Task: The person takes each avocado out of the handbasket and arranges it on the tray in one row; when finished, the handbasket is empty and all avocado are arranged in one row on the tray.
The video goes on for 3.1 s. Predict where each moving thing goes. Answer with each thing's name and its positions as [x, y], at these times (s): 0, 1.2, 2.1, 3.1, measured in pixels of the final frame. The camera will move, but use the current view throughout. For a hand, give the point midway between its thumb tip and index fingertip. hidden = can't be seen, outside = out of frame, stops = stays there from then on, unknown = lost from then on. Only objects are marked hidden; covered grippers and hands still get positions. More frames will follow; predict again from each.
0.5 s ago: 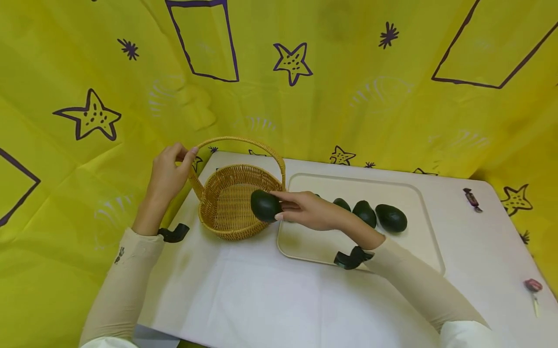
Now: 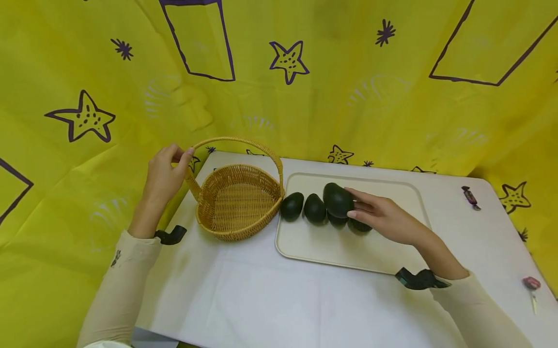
dark green avocado: [337, 200] [420, 216] stops
right hand: [352, 201] [432, 218] stops

